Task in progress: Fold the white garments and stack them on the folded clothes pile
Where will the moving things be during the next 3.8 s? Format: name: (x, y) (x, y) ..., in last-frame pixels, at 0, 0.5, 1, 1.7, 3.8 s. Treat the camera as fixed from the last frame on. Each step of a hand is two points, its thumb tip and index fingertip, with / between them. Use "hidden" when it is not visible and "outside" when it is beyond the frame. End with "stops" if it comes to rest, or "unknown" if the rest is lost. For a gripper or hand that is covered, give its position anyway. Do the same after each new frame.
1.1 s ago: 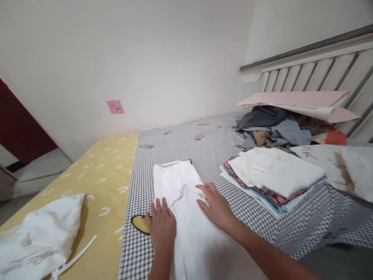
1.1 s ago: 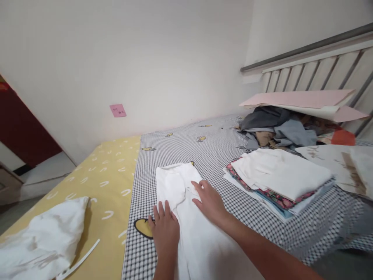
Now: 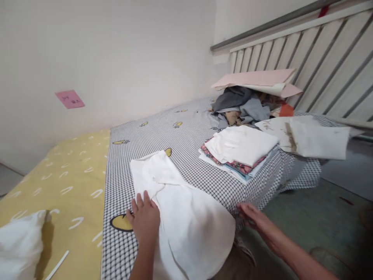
white collared shirt: (182, 218) (179, 212) (173, 228) (175, 232) (172, 211)
left hand: (150, 202)/(145, 192) (188, 233)/(192, 218) (181, 268)/(194, 249) (210, 277)/outside (155, 232)/(155, 228)
right hand: (239, 202)/(237, 208) (229, 231)/(229, 229) (224, 265)/(216, 273) (216, 229)/(212, 231) (192, 214)/(189, 211)

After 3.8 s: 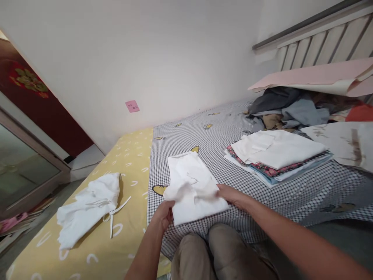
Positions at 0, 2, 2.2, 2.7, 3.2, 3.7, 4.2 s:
white collared shirt: (194, 189) (194, 193) (194, 192) (195, 191) (193, 190) (188, 165) (188, 166)
left hand: (180, 199)/(181, 198) (172, 210)/(174, 212) (164, 215)/(163, 207) (188, 206)/(191, 194) (184, 196)/(188, 195) (157, 167)/(168, 166) (171, 164)/(164, 162)
right hand: (210, 194)/(208, 193) (198, 205)/(189, 198) (198, 205)/(190, 198) (222, 217)/(208, 207) (220, 203)/(213, 202) (188, 147)/(191, 147) (192, 147)/(193, 143)

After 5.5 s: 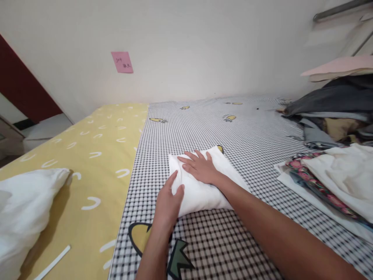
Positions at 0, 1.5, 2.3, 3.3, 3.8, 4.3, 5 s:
white collared shirt: (205, 185) (201, 174) (248, 245) outside outside outside hidden
left hand: (183, 185)/(177, 172) (154, 184)/(151, 174) outside outside outside outside outside
right hand: (181, 165)/(178, 157) (204, 195)/(187, 181) (273, 260)/(248, 227) outside outside outside outside

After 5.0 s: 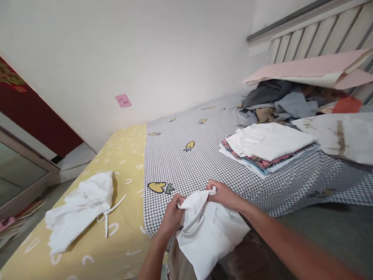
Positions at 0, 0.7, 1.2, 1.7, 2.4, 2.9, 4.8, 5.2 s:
white collared shirt: (210, 229) (201, 201) (200, 202) (213, 239) (202, 204) (202, 205) (210, 210) (198, 180)
left hand: (183, 209)/(182, 208) (165, 190)/(164, 186) (185, 205)/(186, 200) (165, 271)/(168, 267) (173, 174)/(175, 170) (169, 182)/(172, 183) (191, 213)/(196, 208) (179, 179)/(185, 182)
right hand: (205, 199)/(210, 194) (216, 167)/(212, 168) (213, 193)/(213, 186) (231, 198)/(228, 190) (203, 158)/(202, 159) (224, 165)/(220, 163) (214, 186)/(212, 187) (202, 163)/(202, 163)

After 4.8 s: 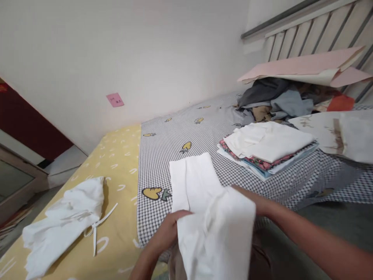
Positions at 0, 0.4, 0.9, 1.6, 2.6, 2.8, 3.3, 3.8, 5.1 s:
white collared shirt: (210, 218) (196, 183) (196, 183) (196, 183) (197, 185) (198, 186) (188, 188) (191, 187) (187, 188)
left hand: (189, 222)/(195, 216) (176, 184)/(183, 186) (172, 195)/(171, 192) (170, 195)/(172, 195) (175, 168)/(174, 170) (175, 170)/(175, 172) (165, 174)/(166, 177) (164, 196)/(164, 193) (162, 190)/(161, 181)
right hand: (214, 192)/(212, 193) (200, 166)/(200, 165) (216, 165)/(214, 160) (217, 171)/(214, 169) (214, 172)/(211, 170) (214, 171)/(212, 169) (214, 171)/(212, 168) (215, 171)/(213, 169) (194, 164)/(197, 166)

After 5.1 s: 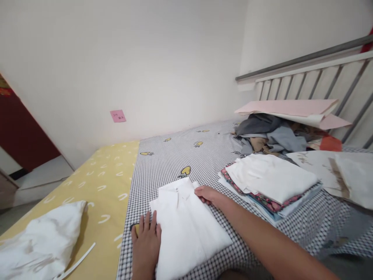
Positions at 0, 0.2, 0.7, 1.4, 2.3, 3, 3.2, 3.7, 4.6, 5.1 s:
white collared shirt: (186, 227) (186, 227) (187, 227) (191, 227) (191, 227) (186, 233) (184, 236) (189, 229) stops
left hand: (155, 226)/(155, 212) (155, 227)/(155, 212) (155, 228)/(156, 213) (159, 231)/(162, 222) (158, 232)/(163, 221) (153, 232)/(154, 216) (155, 231)/(155, 213) (156, 231)/(159, 216) (152, 230)/(154, 221) (150, 232)/(154, 227)
right hand: (194, 194)/(197, 197) (191, 197)/(197, 199) (203, 193)/(207, 197) (204, 197)/(199, 194) (207, 192)/(204, 194) (169, 189)/(171, 193) (168, 189)/(172, 194) (200, 176)/(195, 173) (225, 201)/(218, 196) (226, 203)/(219, 197)

